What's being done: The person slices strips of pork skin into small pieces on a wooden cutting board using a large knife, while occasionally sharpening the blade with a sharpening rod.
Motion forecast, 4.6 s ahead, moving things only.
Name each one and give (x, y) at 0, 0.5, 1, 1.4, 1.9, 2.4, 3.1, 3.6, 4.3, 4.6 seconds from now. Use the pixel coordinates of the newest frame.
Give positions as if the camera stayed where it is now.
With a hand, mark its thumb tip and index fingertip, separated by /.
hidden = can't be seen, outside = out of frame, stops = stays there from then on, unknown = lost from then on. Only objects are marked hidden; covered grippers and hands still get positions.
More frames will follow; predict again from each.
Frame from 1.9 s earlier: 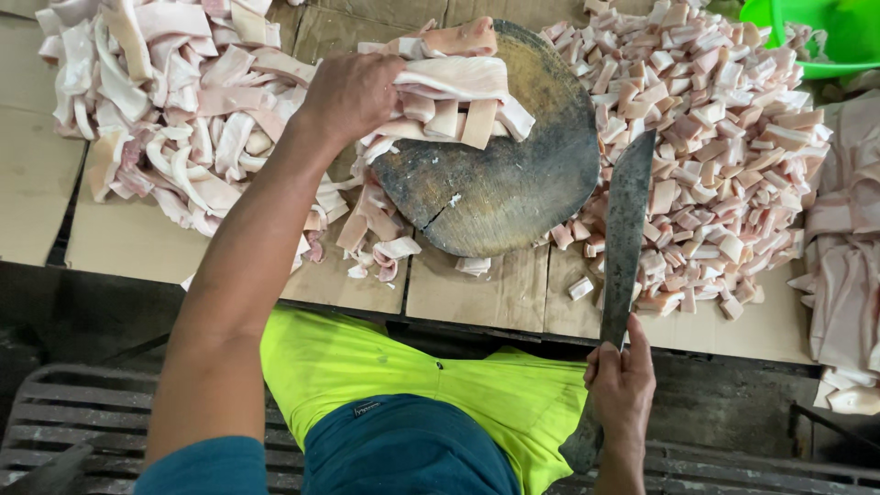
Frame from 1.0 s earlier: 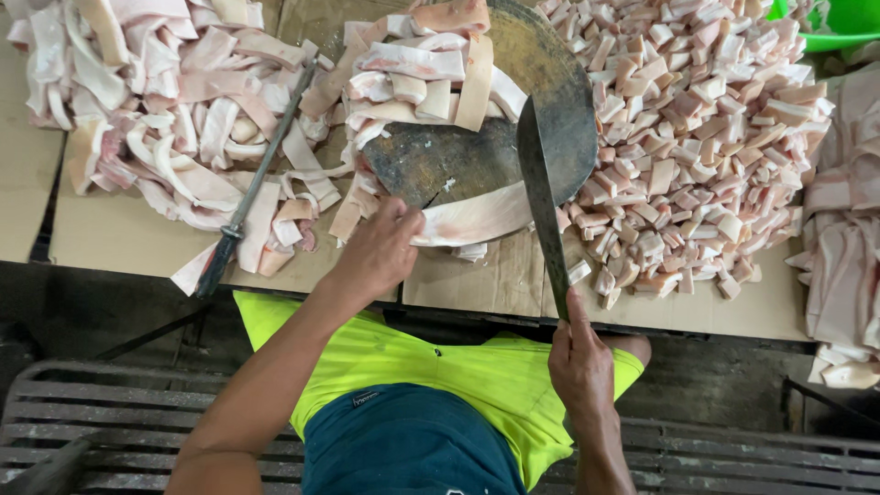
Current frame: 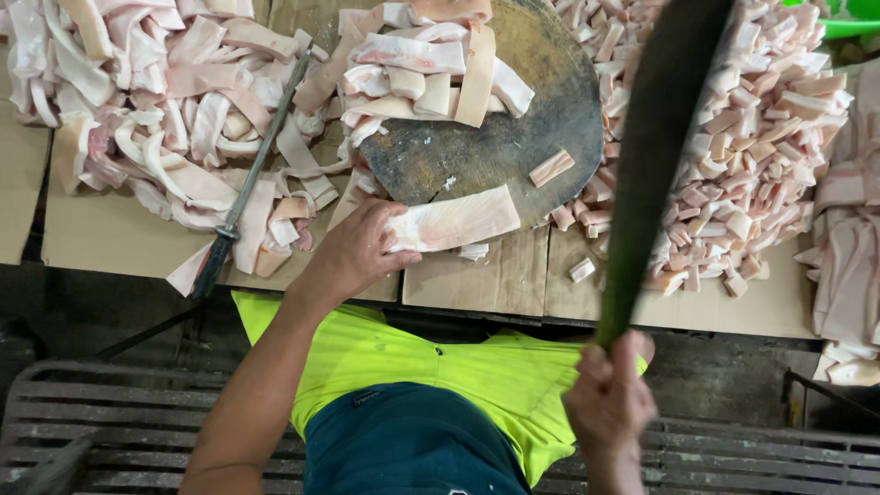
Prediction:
large machete knife: (643, 220) (702, 222) (657, 213) (620, 221) (614, 219) (592, 220) (586, 239) (558, 238) (594, 215) (508, 247)
wide pork skin strip: (454, 223) (459, 221) (456, 221) (455, 221) (453, 222) (450, 222) (478, 220) (470, 217) stops
left hand: (419, 258)/(401, 209) (430, 252)/(417, 210) (436, 250)/(422, 210) (442, 251)/(426, 211) (449, 250)/(431, 210) (452, 250)/(435, 210) (485, 258)/(478, 184) (452, 267)/(447, 196) (446, 245)/(446, 224) (452, 248)/(454, 228)
right hand: (604, 356)/(630, 336) (625, 363)/(656, 342) (599, 352)/(628, 332) (593, 356)/(608, 321) (581, 354)/(601, 321) (573, 357)/(590, 324) (578, 339)/(598, 306) (564, 334)/(580, 298) (582, 343)/(603, 303) (543, 338)/(549, 301)

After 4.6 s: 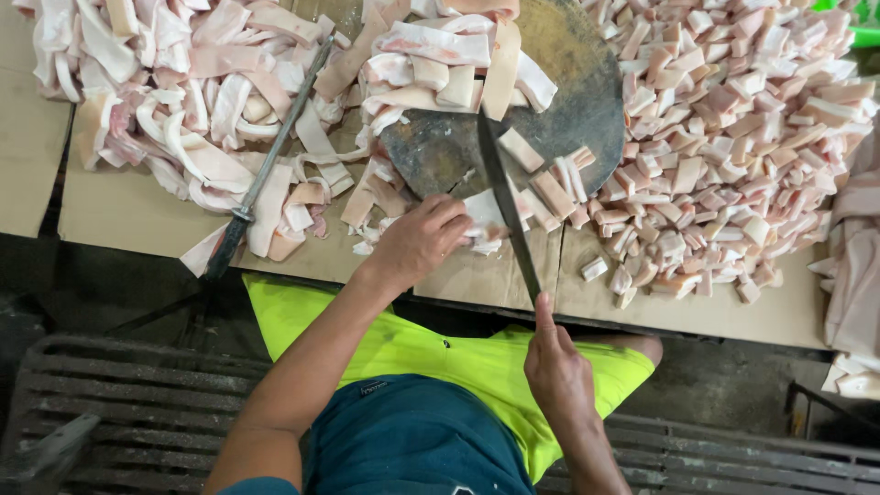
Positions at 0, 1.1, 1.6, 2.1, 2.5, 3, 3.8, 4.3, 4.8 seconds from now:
large machete knife: (520, 247) (573, 229) (530, 253) (661, 227) (632, 255) (593, 255) (655, 226) (626, 227) (538, 264)
short white pork skin strip: hidden hidden (378, 76) (391, 79) (423, 70) (510, 215) (504, 215) (499, 217) hidden
left hand: (465, 246)/(467, 226) (449, 221)/(457, 215) (436, 193)/(445, 177) (399, 111)/(397, 52) (413, 68)/(420, 48) (508, 229)/(509, 206) (491, 232)/(486, 213) (492, 236)/(480, 216) (417, 127)/(417, 91)
right hand: (551, 339)/(558, 303) (562, 348)/(561, 319) (552, 352)/(564, 317) (653, 312)/(679, 277) (617, 320)/(645, 287) (585, 340)/(608, 303) (614, 371)/(644, 346) (600, 366)/(627, 336) (567, 371)/(577, 329)

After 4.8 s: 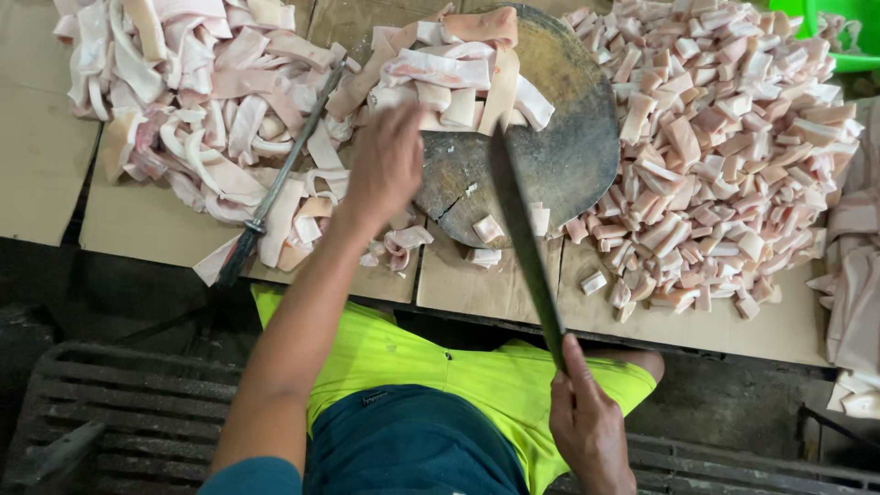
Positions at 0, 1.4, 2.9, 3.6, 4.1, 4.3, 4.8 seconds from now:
large machete knife: (533, 275) (635, 244) (526, 267) (544, 258) (661, 272) (668, 282) (650, 275)
pale pink pork skin strip: (437, 69) (500, 231) (496, 228) hidden hidden hidden hidden
cream pork skin strip: (408, 120) (408, 120) (408, 120) (408, 120) (428, 122) (473, 116) (531, 217)
left hand: (417, 144)/(417, 110) (480, 250)/(483, 218) (484, 245)/(484, 222) (472, 237)/(463, 203) (412, 124)/(420, 83) (452, 114)/(449, 120) (506, 197)/(512, 199)
right hand: (562, 380)/(572, 339) (612, 359)/(640, 339) (544, 357)/(553, 313) (559, 363)/(573, 324) (646, 352)/(671, 321) (649, 360)/(676, 327) (627, 367)/(658, 330)

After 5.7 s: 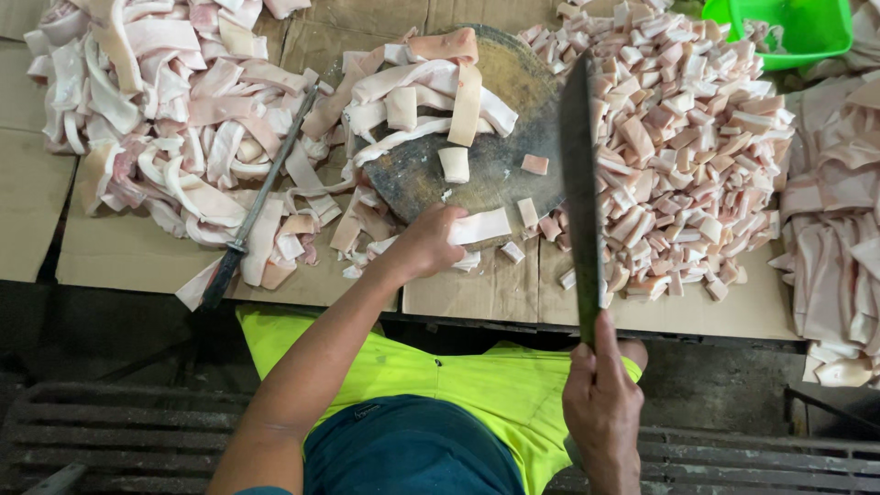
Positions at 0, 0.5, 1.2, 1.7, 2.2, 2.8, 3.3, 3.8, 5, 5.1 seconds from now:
large machete knife: (586, 241) (594, 241) (533, 259) (517, 258) (512, 265) (584, 255) (549, 271) (631, 209) (542, 272) (510, 286)
cream pork skin strip: (477, 227) (493, 224) (496, 224) (489, 228) (483, 226) hidden hidden hidden hidden hidden
short stubby pork skin piece: (454, 165) (454, 165) (454, 165) (454, 165) (454, 165) (473, 160) (486, 206) (486, 217) hidden hidden
left hand: (460, 251)/(460, 213) (480, 240)/(474, 216) (477, 247)/(475, 226) (483, 246)/(474, 227) (479, 247)/(470, 228) (472, 170)/(463, 156) (483, 215)/(482, 211) (473, 235)/(471, 206) (453, 171)/(441, 150) (452, 128)/(435, 107)
right hand: (585, 353)/(605, 317) (589, 347)/(613, 311) (543, 352)/(553, 310) (534, 349)/(543, 307) (532, 355)/(540, 311) (591, 340)/(603, 306) (562, 343)/(574, 311) (607, 343)/(630, 310) (556, 370)/(573, 332) (540, 376)/(548, 337)

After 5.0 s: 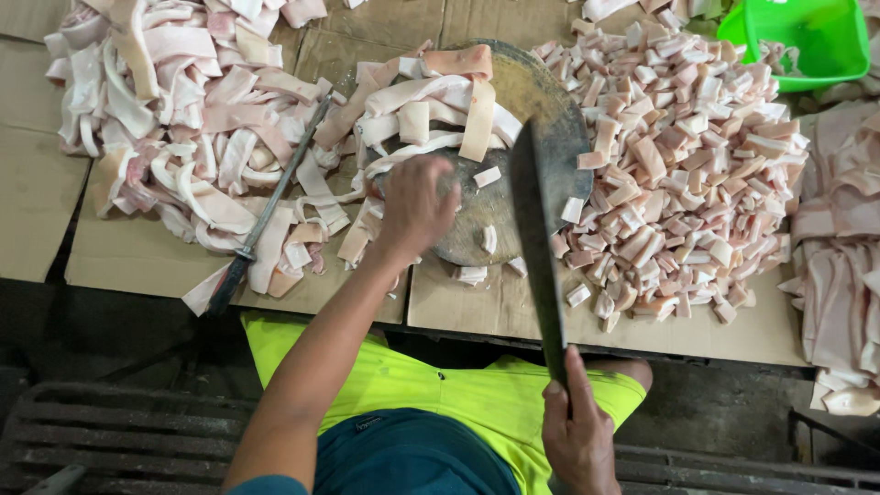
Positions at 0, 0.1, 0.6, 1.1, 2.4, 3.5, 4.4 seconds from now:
large machete knife: (543, 289) (510, 301) (615, 280) (575, 264) (498, 272) (511, 273) (573, 288)
flat tan pork skin strip: (478, 121) (478, 121) (495, 146) (488, 246) (463, 243) (464, 234) hidden
long thin pork skin strip: (419, 146) (419, 146) (419, 146) (419, 146) (419, 146) (419, 146) (452, 228)
left hand: (456, 186)/(445, 165) (456, 143)/(439, 122) (485, 166)/(486, 139) (463, 267)/(466, 248) (446, 266)/(442, 239) (454, 260)/(442, 228) (420, 253)/(430, 236)
right hand: (556, 388)/(573, 349) (539, 393)/(548, 353) (601, 359)/(627, 328) (581, 367)/(600, 330) (525, 366)/(530, 324) (538, 361)/(542, 318) (578, 366)/(593, 328)

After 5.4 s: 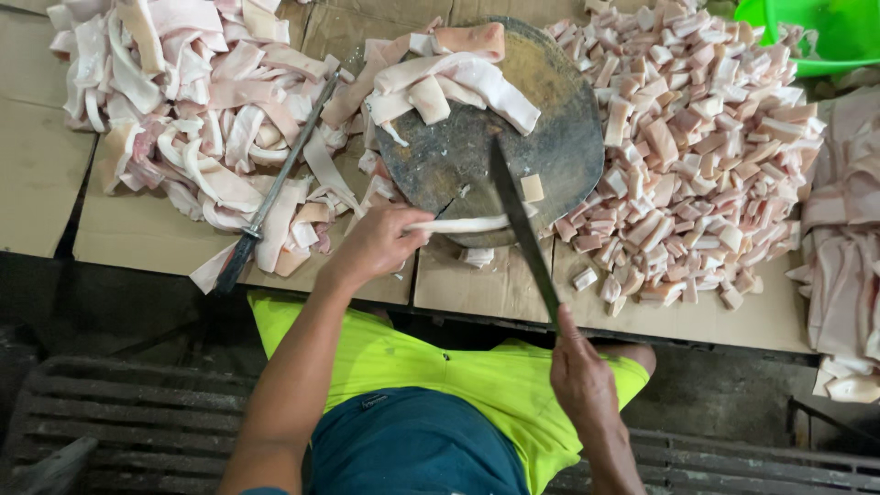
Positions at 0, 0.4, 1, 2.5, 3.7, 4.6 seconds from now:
large machete knife: (539, 271) (583, 248) (567, 236) (551, 248) (623, 246) (602, 229)
long thin pork skin strip: (458, 224) (484, 218) (480, 225) (471, 221) (507, 219) (504, 217)
left hand: (423, 233)/(428, 218) (461, 229)/(463, 214) (465, 238)/(469, 221) (461, 238)/(454, 227) (542, 220)/(545, 203) (465, 235)/(463, 223)
right hand: (557, 342)/(561, 305) (589, 341)/(605, 307) (578, 340)/(595, 304) (567, 342)/(579, 305) (623, 317)/(637, 289) (591, 342)/(612, 309)

